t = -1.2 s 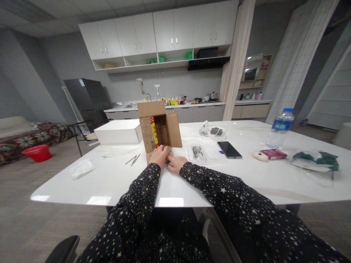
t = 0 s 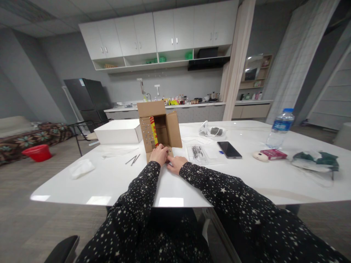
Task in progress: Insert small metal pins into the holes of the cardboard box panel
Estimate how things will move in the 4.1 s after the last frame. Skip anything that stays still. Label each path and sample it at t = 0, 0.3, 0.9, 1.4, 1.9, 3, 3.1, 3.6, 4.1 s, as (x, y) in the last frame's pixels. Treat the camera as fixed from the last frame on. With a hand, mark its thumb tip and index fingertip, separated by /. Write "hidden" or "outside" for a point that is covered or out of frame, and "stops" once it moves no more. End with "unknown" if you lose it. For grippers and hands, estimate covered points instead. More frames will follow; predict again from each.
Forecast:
small metal pin: hidden hidden hidden (164, 151) (164, 149) (147, 151) stops
left hand: (166, 153)/(168, 153) (165, 153)/(168, 152) (166, 151)/(166, 151) (165, 152)/(166, 151) (166, 149)/(167, 149) (149, 152)/(150, 151) stops

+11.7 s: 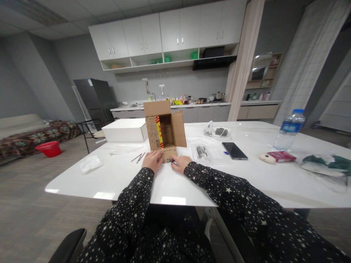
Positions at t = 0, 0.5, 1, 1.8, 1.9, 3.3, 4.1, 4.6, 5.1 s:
left hand: (162, 157)/(163, 155) (167, 160)/(169, 158) (167, 159)/(169, 157) (166, 160)/(170, 157) (166, 160)/(170, 157) (163, 160)/(169, 155) (161, 159)/(169, 155) (162, 155)/(166, 152) (160, 154)/(164, 151)

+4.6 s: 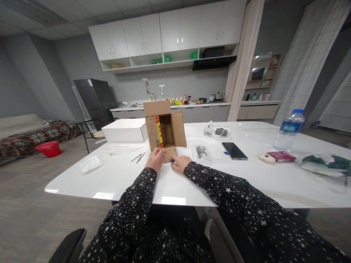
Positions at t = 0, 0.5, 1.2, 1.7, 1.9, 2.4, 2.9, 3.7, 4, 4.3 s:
left hand: (162, 155)/(166, 152) (160, 154)/(164, 151) (163, 155)/(164, 153) (161, 154)/(162, 152) (160, 154)/(161, 152) (157, 153)/(158, 151) (155, 153)/(156, 151) (155, 152)/(156, 151) (156, 153)/(157, 152) (157, 155)/(157, 154)

